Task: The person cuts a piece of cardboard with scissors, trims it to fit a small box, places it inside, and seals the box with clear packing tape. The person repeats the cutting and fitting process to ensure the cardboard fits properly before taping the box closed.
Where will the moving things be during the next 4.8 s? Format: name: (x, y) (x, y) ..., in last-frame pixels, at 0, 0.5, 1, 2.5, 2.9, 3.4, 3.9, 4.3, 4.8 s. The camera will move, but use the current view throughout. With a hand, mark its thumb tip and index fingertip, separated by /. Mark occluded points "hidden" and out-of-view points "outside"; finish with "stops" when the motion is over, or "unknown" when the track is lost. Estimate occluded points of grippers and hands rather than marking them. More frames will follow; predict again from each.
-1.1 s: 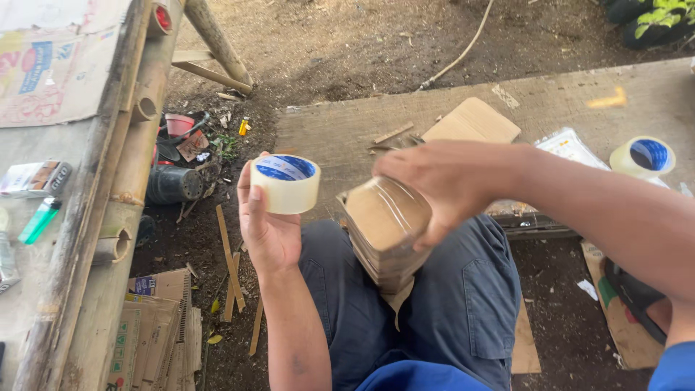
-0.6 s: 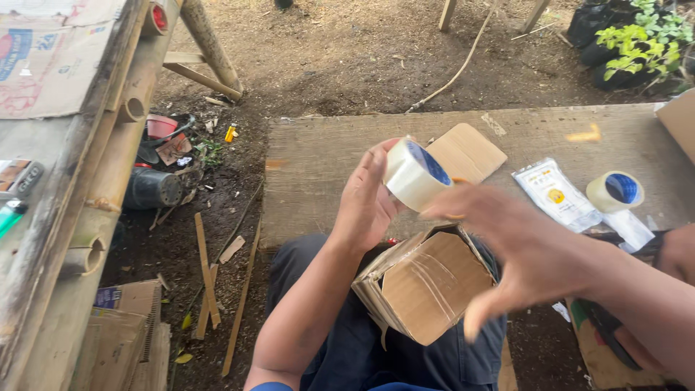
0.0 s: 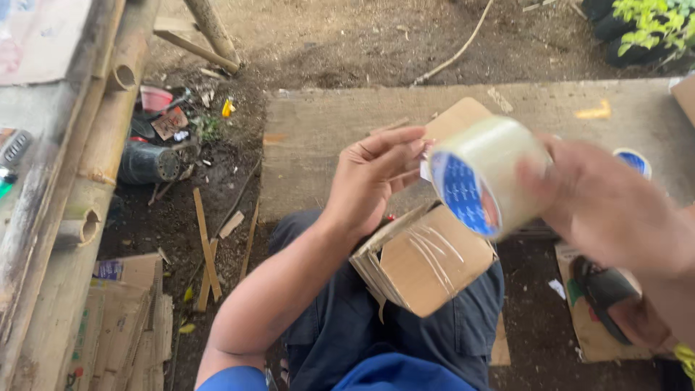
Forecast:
roll of clear packing tape: (486, 177) (446, 145) (468, 200) (478, 339) (466, 331) (452, 325) (451, 312) stops
small cardboard box: (426, 258) (426, 258) (426, 258) (436, 286) (449, 269) (398, 262) (410, 263) (417, 222) (423, 224)
left hand: (413, 142)/(424, 123) (398, 184)/(405, 173) (387, 227)/(411, 209) (429, 322)/(476, 228) (442, 315)/(464, 237) (425, 325)/(467, 278) (420, 293)/(394, 232) (398, 256)/(367, 182) (374, 248)/(364, 190)
right hand: (519, 153)/(474, 159) (475, 100)/(433, 132) (484, 167)/(456, 188) (506, 339)/(482, 343) (497, 331)/(477, 344) (502, 306)/(462, 296) (435, 310)/(408, 187) (428, 274)/(441, 159) (483, 238)/(456, 150)

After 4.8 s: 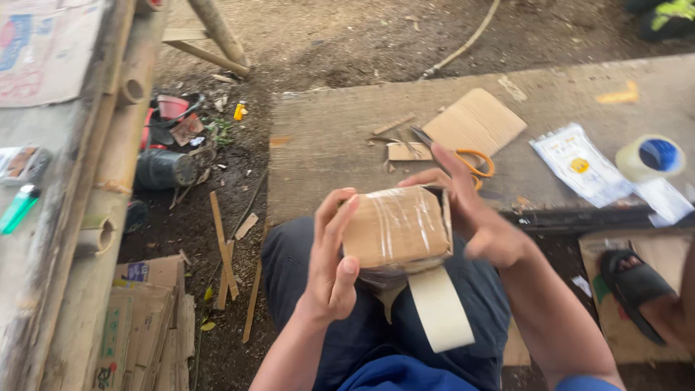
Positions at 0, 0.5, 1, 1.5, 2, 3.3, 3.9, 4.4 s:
roll of clear packing tape: (440, 310) (435, 284) (453, 272) (447, 291) (444, 291) (357, 349) (334, 174) (350, 173)
small cardboard box: (395, 234) (405, 202) (405, 202) (405, 202) (405, 202) (399, 201) (397, 242) (412, 248)
small dark cutter blade: hidden (499, 190) (533, 193) (527, 192) (522, 191) hidden hidden hidden
left hand: (349, 258)/(344, 198) (451, 326)/(425, 271) (474, 308)/(439, 249) (460, 331)/(441, 260) (463, 326)/(452, 251) (321, 375)/(369, 317) (296, 172)/(296, 140) (343, 186)/(289, 143)
right hand: (462, 245)/(439, 152) (493, 195)/(497, 183) (522, 196)/(518, 192) (482, 258)/(469, 240) (504, 186)/(508, 181) (419, 249)/(460, 134) (402, 299)/(459, 179) (420, 320)/(440, 193)

